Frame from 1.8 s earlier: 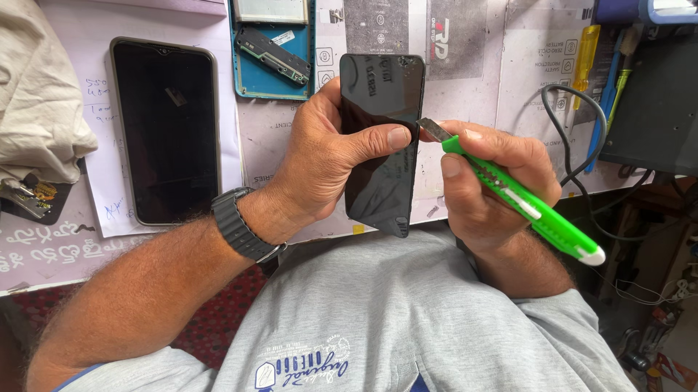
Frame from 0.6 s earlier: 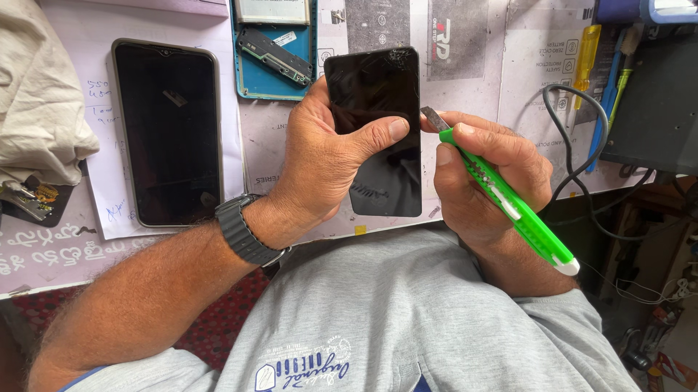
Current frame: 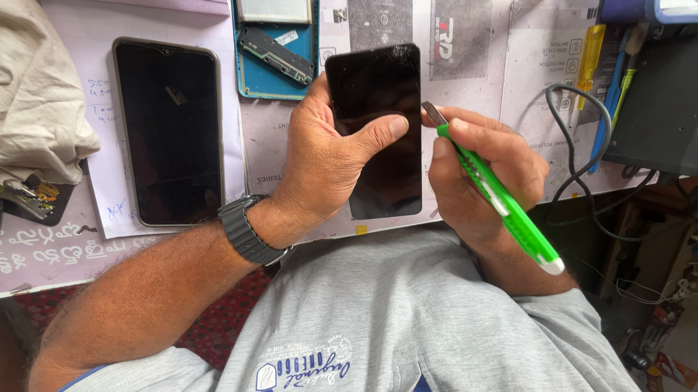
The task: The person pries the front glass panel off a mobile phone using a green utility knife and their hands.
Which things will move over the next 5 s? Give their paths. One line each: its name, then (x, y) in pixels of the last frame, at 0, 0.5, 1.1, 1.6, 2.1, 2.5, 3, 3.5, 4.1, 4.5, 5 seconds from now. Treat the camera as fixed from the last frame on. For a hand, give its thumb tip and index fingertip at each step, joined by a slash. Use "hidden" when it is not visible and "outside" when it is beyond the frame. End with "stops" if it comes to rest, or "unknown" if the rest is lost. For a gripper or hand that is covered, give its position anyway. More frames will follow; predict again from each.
green utility knife: (496, 193) (492, 136) (479, 147) (482, 151) (486, 152) (489, 148) (492, 163) (493, 176) (490, 192) (492, 202) (497, 219)
left hand: (400, 122)/(388, 80) (388, 126)/(367, 110) (368, 167)/(336, 93) (357, 181)/(340, 80) (359, 183)/(344, 82) (359, 181)/(339, 86) (360, 180)/(337, 82) (364, 181)/(331, 90) (362, 178)/(335, 87) (357, 175)/(332, 83) (355, 171)/(332, 76)
right hand: (440, 140)/(454, 124) (432, 108)/(435, 104) (421, 114)/(426, 109) (424, 115)/(428, 114) (427, 119)/(430, 118) (428, 117)/(432, 117) (437, 129)/(441, 132) (440, 144)/(444, 141) (435, 155)/(444, 156) (437, 164)/(446, 164) (444, 183)/(449, 180)

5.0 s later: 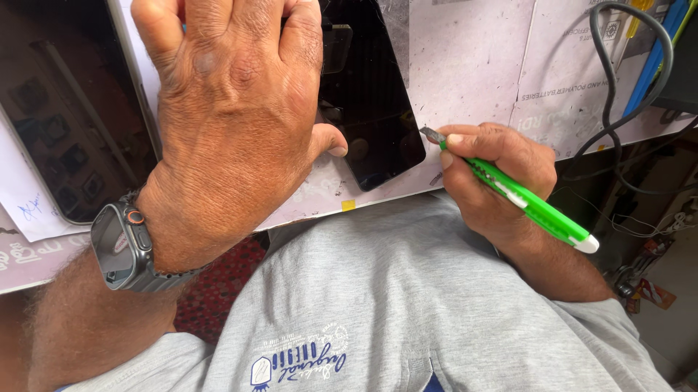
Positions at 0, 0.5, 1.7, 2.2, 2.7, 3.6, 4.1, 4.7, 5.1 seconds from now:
black phone with cracked screen: (365, 87) (355, 97) (363, 101) (367, 104) (367, 104) (371, 105) (365, 100) stops
green utility knife: (511, 191) (535, 198) (528, 79) (598, 67) (552, 48) (514, 104) (508, 111) (503, 135) (503, 150)
left hand: (335, 135)/(291, 2) (336, 143)/(283, 23) (341, 148)/(302, 16) (348, 153)/(311, 24) (338, 146)/outside (340, 147)/(303, 12) (346, 144)/outside (346, 150)/(309, 4) (350, 153)/(312, 2)
right hand: (448, 146)/(453, 142) (462, 165)/(465, 164) (447, 50)/(453, 37) (486, 60)/(499, 43) (453, 40)/(457, 27) (433, 62)/(441, 50) (435, 71)/(441, 64) (431, 89)/(444, 84) (435, 105)/(447, 99)

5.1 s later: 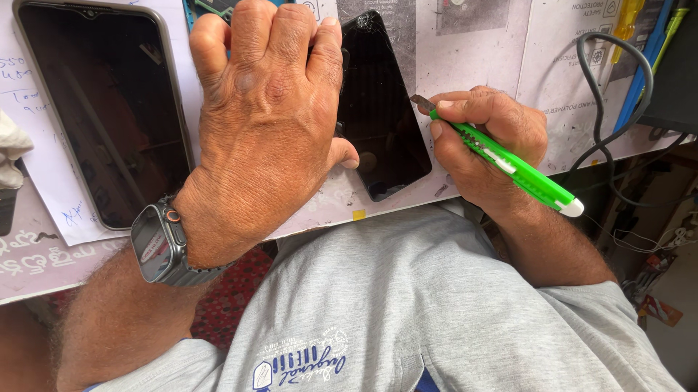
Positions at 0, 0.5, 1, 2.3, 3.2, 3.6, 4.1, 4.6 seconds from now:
black phone with cracked screen: (375, 108) (380, 104) (384, 98) (331, 132) stops
green utility knife: (499, 157) (507, 169) (518, 189) (511, 165) (489, 163) (479, 172) (472, 179) (483, 179)
left hand: (357, 159)/(326, 23) (352, 147)/(320, 24) (350, 142)/(319, 23) (185, 211)/(136, 149) (192, 178)/(48, 156) (141, 127)/outside (164, 136)/(2, 127) (211, 230)/(69, 215)
right hand: (436, 116)/(447, 110) (445, 123)/(457, 123) (457, 148)/(467, 146) (469, 109)/(482, 105) (455, 108)/(461, 105) (432, 118)/(439, 113) (423, 120)/(431, 117) (449, 120)/(455, 118)

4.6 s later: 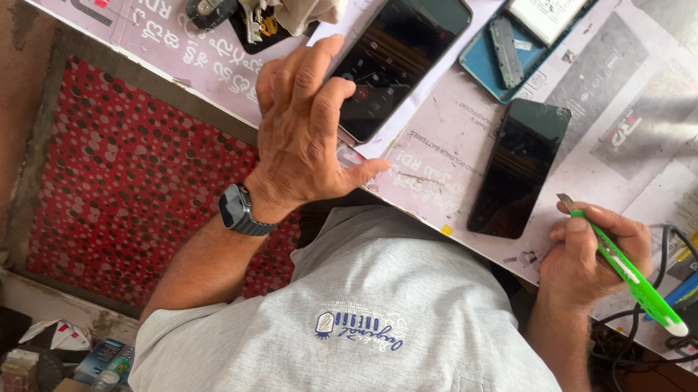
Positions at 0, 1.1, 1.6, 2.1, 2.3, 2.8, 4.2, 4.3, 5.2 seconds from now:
black phone with cracked screen: (519, 169) (519, 169) (519, 169) (519, 169) (534, 165) (583, 180) (565, 170) (562, 169) (566, 157)
green utility knife: (624, 266) (632, 254) (648, 262) (697, 195) outside stops
left hand: (395, 164)/(350, 80) (482, 172)/(539, 136) (492, 194)/(523, 128) (474, 202)/(497, 153) (476, 201)/(501, 155) (524, 164)/(547, 100) (469, 116)/(485, 72) (461, 116)/(478, 66) (568, 114)/(600, 139)
right hand: (580, 219)/(591, 220) (569, 203)/(584, 200) (578, 207)/(614, 194) (609, 197)/(645, 175) (498, 185)/(567, 174) (611, 195)/(592, 181) (577, 197)/(589, 180) (574, 195)/(587, 177) (574, 206)/(593, 200)

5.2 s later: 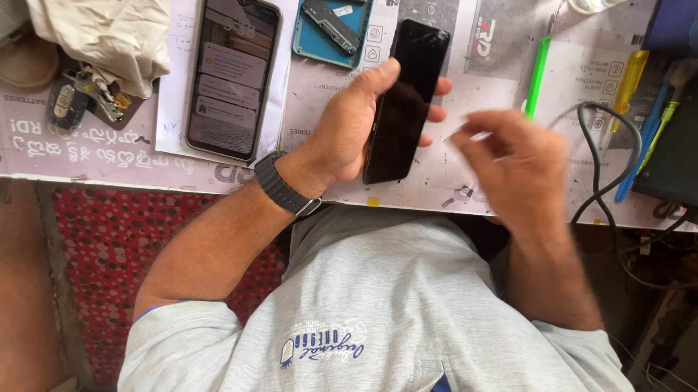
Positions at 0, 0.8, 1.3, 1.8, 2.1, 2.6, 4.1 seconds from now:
black phone with cracked screen: (406, 102) (405, 106) (401, 99) (402, 99) (398, 87) (407, 83) (439, 13)
green utility knife: (539, 71) (505, 128) (494, 178) (473, 193) (468, 197) (480, 190) (508, 106)
left hand: (388, 64)/(436, 70) (367, 49)/(436, 70) (360, 42)/(427, 62) (364, 48)/(424, 45) (348, 50)/(413, 38) (350, 34)/(416, 35) outside
right hand: (458, 137)/(469, 125) (503, 133)/(513, 100) (463, 159)/(465, 138) (433, 178)/(440, 142) (413, 177)/(423, 159) (430, 158)/(432, 142) (460, 92)/(453, 72)

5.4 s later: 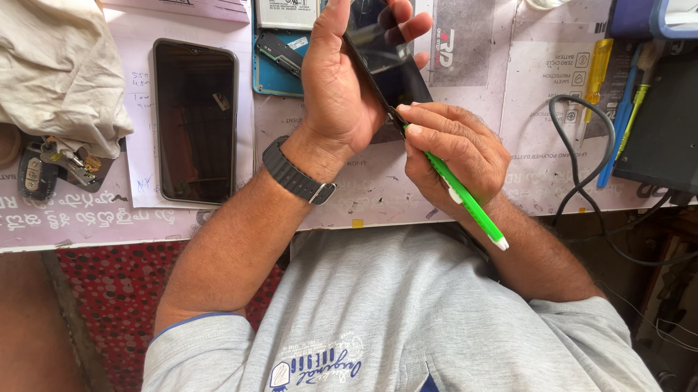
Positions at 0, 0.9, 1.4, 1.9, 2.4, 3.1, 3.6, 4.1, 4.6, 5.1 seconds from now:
black phone with cracked screen: (390, 63) (398, 65) (399, 56) (398, 53) (399, 56) (401, 59) (402, 55) (409, 55) (412, 60) (416, 70)
green utility knife: (449, 180) (461, 180) (475, 159) (470, 155) (462, 157) (469, 154) (477, 161) (480, 169) (481, 177) (485, 186)
left hand: (328, 1)/(388, 15) (336, 5)/(387, 9) (353, 14)/outside (352, 13)/outside (349, 15)/(397, 4) (355, 13)/(400, 5) (350, 9)/(396, 10) (351, 8)/(397, 14) (350, 10)/(400, 14) (356, 20)/(402, 25)
right hand: (403, 132)/(414, 127) (413, 131)/(424, 129) (411, 118)/(423, 105) (407, 113)/(420, 103) (408, 102)/(422, 100) (415, 99)/(427, 97) (422, 106)/(436, 105) (428, 114)/(442, 114) (435, 123)/(447, 125) (442, 136)/(452, 133)

